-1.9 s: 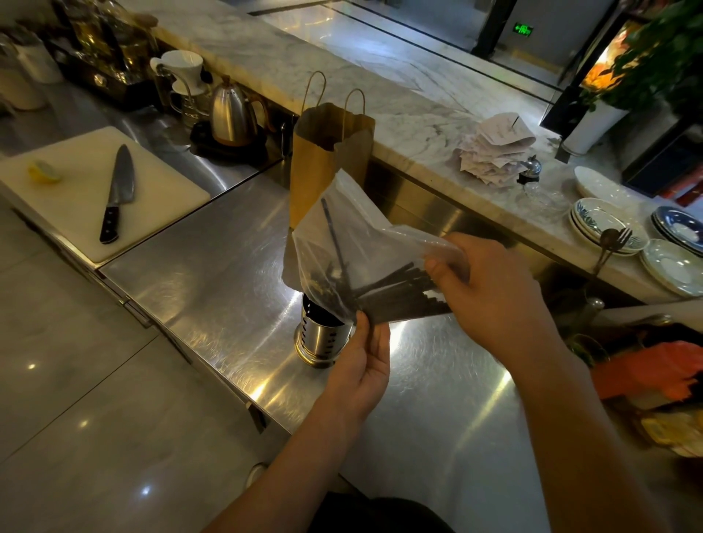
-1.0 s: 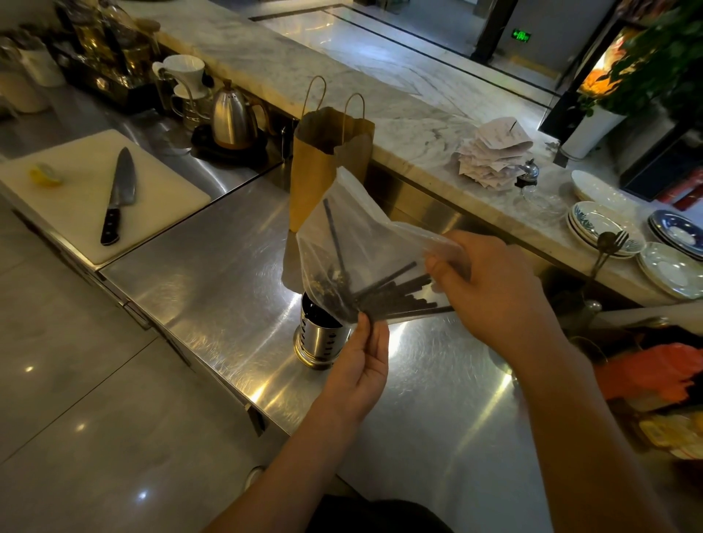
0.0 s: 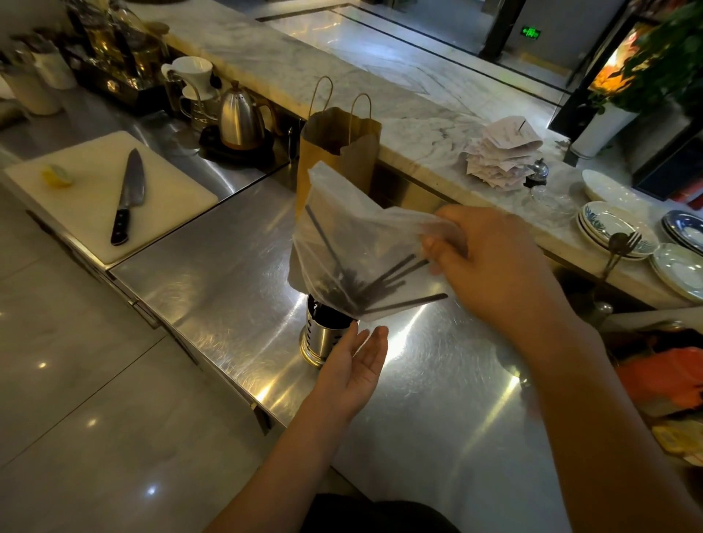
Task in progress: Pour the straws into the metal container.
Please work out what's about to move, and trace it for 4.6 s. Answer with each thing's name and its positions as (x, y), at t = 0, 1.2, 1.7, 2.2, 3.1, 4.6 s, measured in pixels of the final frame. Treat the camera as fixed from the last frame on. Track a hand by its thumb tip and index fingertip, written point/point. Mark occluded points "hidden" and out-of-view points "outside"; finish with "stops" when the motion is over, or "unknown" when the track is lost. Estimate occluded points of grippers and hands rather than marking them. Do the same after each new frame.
clear plastic zip bag: (366, 246) (363, 229) (345, 210) (344, 207) (345, 194) (342, 207)
left hand: (364, 321)/(377, 328) (335, 303)/(301, 269) (338, 314)/(326, 291) (341, 300)/(333, 292) (344, 292)/(341, 291) (336, 296)/(335, 290)
right hand: (427, 227)/(425, 234) (420, 207)/(421, 216) (393, 177)/(404, 194) (398, 175)/(400, 178) (404, 166)/(404, 156) (400, 175)/(400, 176)

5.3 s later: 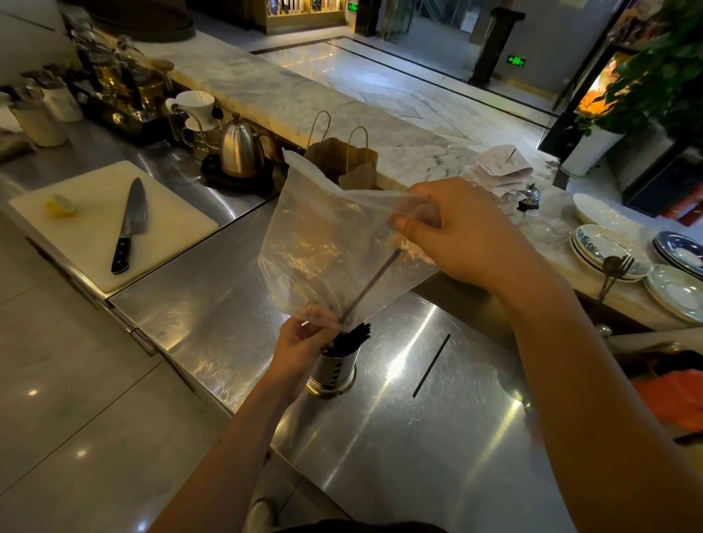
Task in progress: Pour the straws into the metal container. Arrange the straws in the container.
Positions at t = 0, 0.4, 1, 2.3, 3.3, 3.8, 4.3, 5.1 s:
clear plastic zip bag: (338, 242) (348, 234) (341, 234) (503, 328) (495, 412) (489, 405) stops
single black straw: (432, 366) (432, 366) (432, 366) (432, 366) (432, 366) (432, 364) (429, 369) (385, 304)
left hand: (340, 333)/(336, 324) (338, 333)/(339, 321) (339, 325)/(337, 322) (363, 364)/(329, 308) (358, 362)/(309, 305) (361, 359)/(309, 308) (367, 358)/(308, 312) (331, 355)/(303, 310)
right hand: (392, 214)/(394, 216) (408, 208)/(406, 201) (399, 203)/(396, 200) (521, 388)/(516, 377) (496, 447)/(543, 445) (429, 344)/(445, 338) (433, 353)/(447, 346) (390, 304)/(387, 298)

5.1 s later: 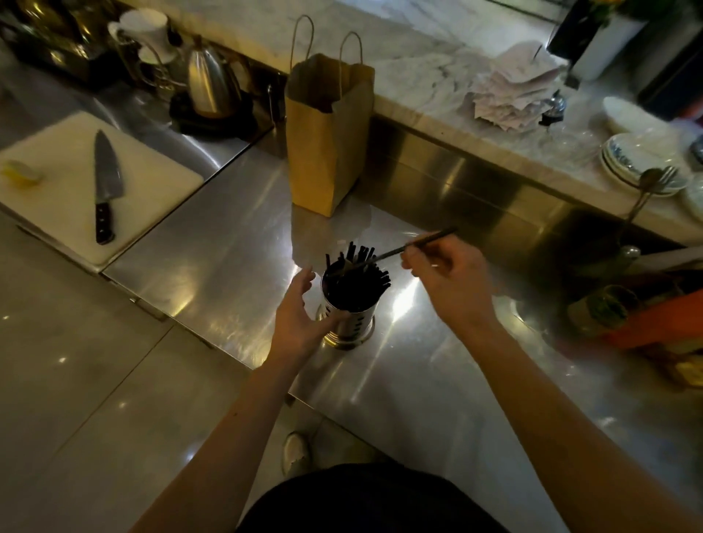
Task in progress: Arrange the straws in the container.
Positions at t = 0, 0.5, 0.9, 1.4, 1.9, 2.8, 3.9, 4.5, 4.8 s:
large bunch of black straws: (354, 279) (354, 279) (357, 276) (359, 273) (364, 265) (365, 260) (368, 261) (367, 258) (366, 252)
single black straw: (401, 249) (399, 249) (399, 249) (394, 240) (415, 225) hidden hidden hidden hidden
small bundle of black straws: hidden hidden hidden hidden hidden hidden hidden (390, 258) (405, 239)
left hand: (349, 310)/(312, 265) (356, 312)/(330, 258) (375, 302)/(345, 253) (381, 289)/(335, 244) (378, 280)/(350, 241) (356, 268)/(356, 229) (368, 253)/(377, 232) (368, 244)/(371, 228) (380, 250)/(384, 221)
right hand: (411, 251)/(407, 244) (406, 279)/(401, 276) (417, 271)/(417, 259) (381, 245)/(380, 239) (411, 213)/(406, 209) (394, 266)/(418, 245) (388, 256)/(390, 246) (400, 237)/(396, 239) (431, 211)/(426, 210)

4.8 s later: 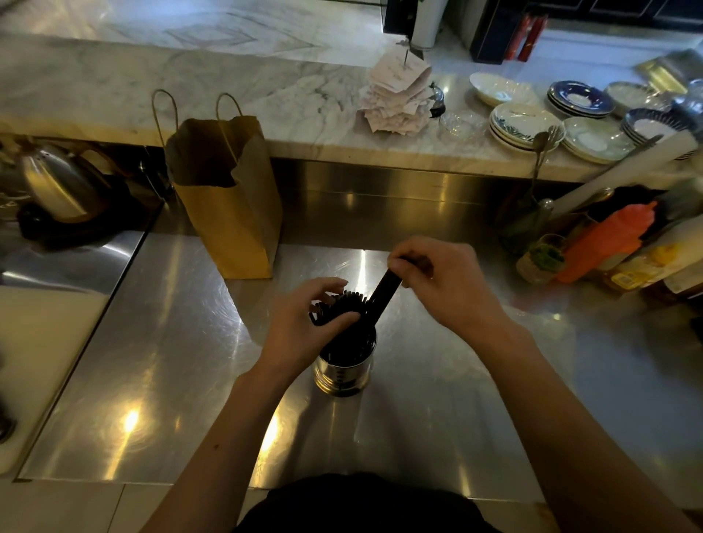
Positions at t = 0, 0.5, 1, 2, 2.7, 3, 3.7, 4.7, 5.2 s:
small bundle of black straws: (380, 299) (385, 246) (307, 295) hidden hidden hidden hidden hidden hidden
thin bundle of black straws: hidden hidden hidden hidden (382, 297) (416, 261) (326, 289) hidden hidden
left hand: (356, 315)/(347, 283) (343, 283)/(311, 255) (303, 277)/(318, 262) (311, 296)/(301, 274) (312, 308)/(317, 289) (318, 300)/(315, 282) (305, 266)/(318, 260) (347, 308)/(354, 295) (347, 320)/(356, 304)
right hand: (394, 261)/(387, 261) (458, 241)/(454, 237) (384, 315)/(377, 311) (360, 293)/(360, 296) (406, 256)/(401, 255) (481, 223)/(475, 215) (397, 301)/(394, 293) (398, 323)/(388, 320) (411, 327)/(400, 323)

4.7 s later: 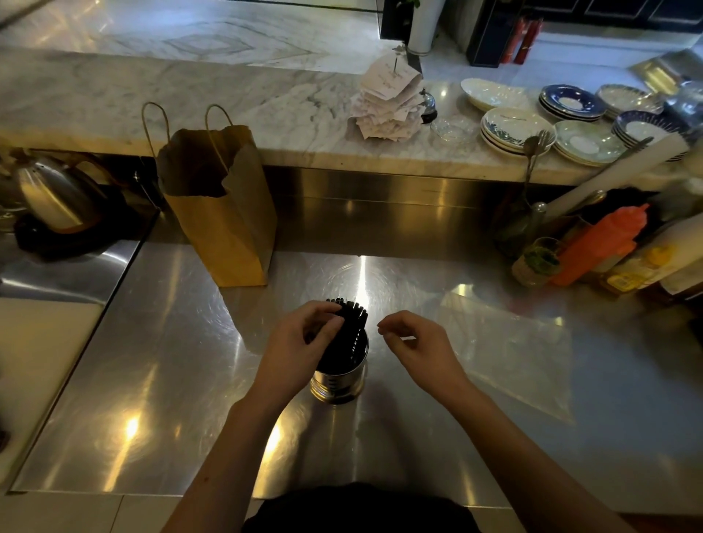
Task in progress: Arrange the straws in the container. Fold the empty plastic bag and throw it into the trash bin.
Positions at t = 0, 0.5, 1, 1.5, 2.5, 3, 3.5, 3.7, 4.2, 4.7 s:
clear plastic zip bag: (507, 349) (507, 349) (507, 349) (507, 352) (498, 356) (484, 358) (473, 380) (487, 372) (538, 383) (560, 400)
left hand: (336, 317)/(343, 303) (337, 329)/(345, 312) (413, 338)/(419, 319) (483, 371)/(457, 383) (433, 335)/(434, 335) (422, 324)/(418, 317) (404, 378)/(413, 359) (409, 366)/(418, 349) (435, 381)/(450, 368) (467, 360)/(446, 345)
right hand: (389, 330)/(379, 327) (402, 334)/(391, 331) (472, 325)/(471, 308) (506, 322)/(502, 295) (504, 330)/(502, 325) (515, 342)/(514, 332) (522, 343)/(522, 333) (537, 344)/(525, 329) (582, 345)/(571, 333) (598, 325)/(607, 337)

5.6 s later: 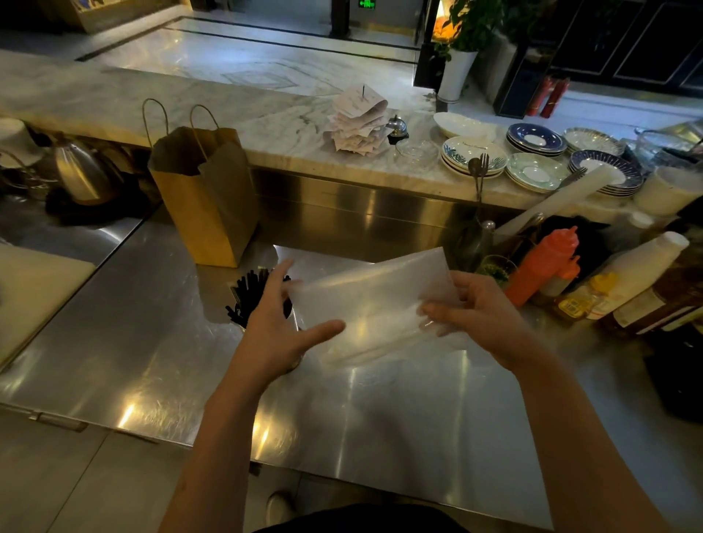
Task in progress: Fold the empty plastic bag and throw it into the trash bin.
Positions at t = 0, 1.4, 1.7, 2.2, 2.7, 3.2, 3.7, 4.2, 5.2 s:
clear plastic zip bag: (376, 308) (369, 315) (374, 311) (387, 340) (362, 325) (366, 316) (356, 306) (349, 302) (179, 306)
left hand: (347, 328)/(306, 261) (330, 318)/(347, 305) (313, 302)/(336, 285) (321, 292)/(353, 293) (356, 329)/(318, 252) (349, 314)/(340, 290) (334, 268)/(321, 276) (321, 261)/(322, 264) (103, 283)/(127, 300)
right hand: (426, 308)/(418, 292) (403, 305)/(394, 283) (409, 305)/(400, 276) (419, 315)/(418, 316) (419, 269)/(392, 271) (391, 319)/(391, 285) (374, 297)/(382, 277) (372, 254)/(376, 265) (201, 263)/(208, 257)

